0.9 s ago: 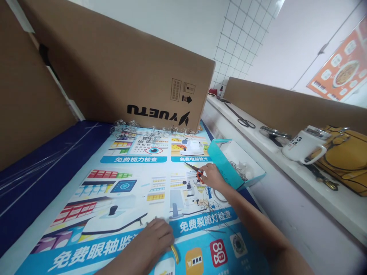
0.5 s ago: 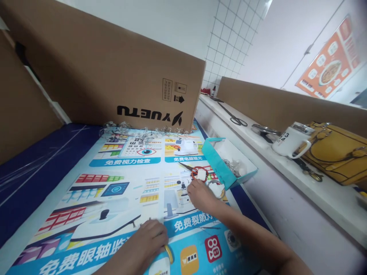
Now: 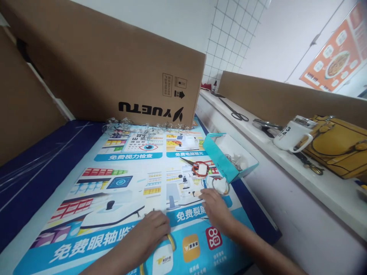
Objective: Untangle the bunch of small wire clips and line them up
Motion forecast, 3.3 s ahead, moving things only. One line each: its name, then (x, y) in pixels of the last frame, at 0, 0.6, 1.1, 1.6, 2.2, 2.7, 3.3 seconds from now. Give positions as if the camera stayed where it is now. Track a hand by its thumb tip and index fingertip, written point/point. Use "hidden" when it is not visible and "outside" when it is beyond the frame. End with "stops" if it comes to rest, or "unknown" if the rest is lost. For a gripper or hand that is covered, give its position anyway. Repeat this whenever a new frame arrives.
yellow-handled pliers: (166, 235) (166, 235) (166, 235) (166, 235) (169, 226) (163, 207) (165, 207)
left hand: (169, 233)/(171, 236) (168, 235)/(169, 242) (172, 230)/(174, 234) (168, 232)/(177, 230) (166, 230)/(177, 227) (170, 214)/(176, 209) (158, 206)/(166, 202)
right hand: (204, 205)/(198, 200) (200, 209)/(198, 193) (192, 211)/(193, 193) (195, 199)/(196, 185) (184, 200)/(183, 190) (155, 159)/(153, 160) (148, 161)/(146, 162)

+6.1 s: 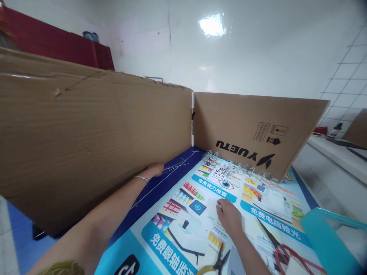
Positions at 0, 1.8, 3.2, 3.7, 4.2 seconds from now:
bundle of long straight wires: (167, 168) (163, 163) (151, 163) (159, 165) (153, 174)
left hand: (164, 173)/(164, 170) (163, 167)/(164, 165) (152, 166)/(154, 166) (156, 171)/(156, 168) (153, 179)/(152, 176)

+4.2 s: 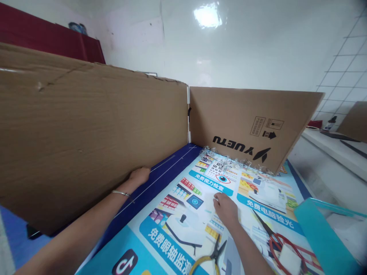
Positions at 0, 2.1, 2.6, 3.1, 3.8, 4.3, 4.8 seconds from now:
left hand: (150, 176)/(149, 172) (237, 221)/(245, 222) (237, 221)/(247, 221) (222, 183)/(227, 177) (218, 170)/(221, 164) (223, 173)/(222, 160) (224, 172)/(225, 163)

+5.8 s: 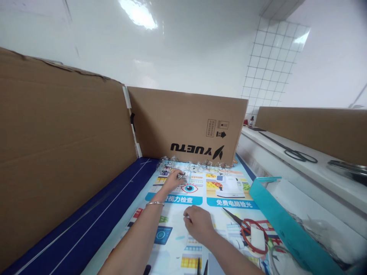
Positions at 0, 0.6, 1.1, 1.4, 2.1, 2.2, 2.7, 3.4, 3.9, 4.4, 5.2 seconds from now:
left hand: (184, 177)/(183, 174) (186, 179)/(183, 169) (182, 176)/(183, 167) (183, 177)/(182, 168) (182, 176)/(185, 173) (183, 176)/(186, 172) (182, 177)/(184, 176) (162, 169)/(161, 164) (162, 166)/(159, 164) (160, 166)/(158, 164) (191, 183)/(190, 179)

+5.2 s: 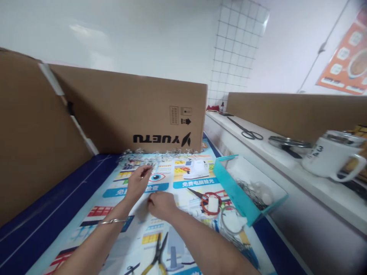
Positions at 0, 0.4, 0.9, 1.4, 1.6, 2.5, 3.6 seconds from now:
left hand: (151, 170)/(152, 167) (176, 206)/(179, 200) (146, 211)/(145, 207) (159, 212)/(157, 209) (157, 212)/(156, 209) (144, 211)/(146, 208) (151, 212)/(154, 209)

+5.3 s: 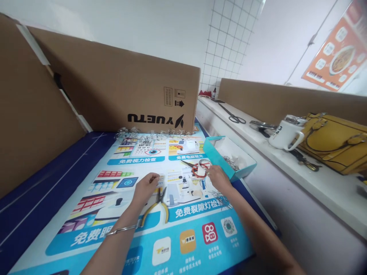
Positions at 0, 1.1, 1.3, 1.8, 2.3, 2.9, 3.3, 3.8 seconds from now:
bunch of short wire pieces: (218, 199) (218, 199) (218, 199) (218, 199) (214, 193) (197, 196) (212, 184) (217, 180)
left hand: (159, 178)/(160, 178) (157, 183)/(159, 181) (158, 183)/(159, 181) (157, 182)/(158, 181) (158, 182)/(158, 181) (159, 182)/(160, 180) (162, 182)/(163, 180) (211, 214)/(216, 209)
right hand: (211, 175)/(207, 174) (204, 190)/(201, 185) (189, 187)/(188, 180) (227, 193)/(221, 186) (212, 197)/(215, 190) (196, 196)/(200, 198) (212, 176)/(212, 183) (218, 171)/(217, 178)

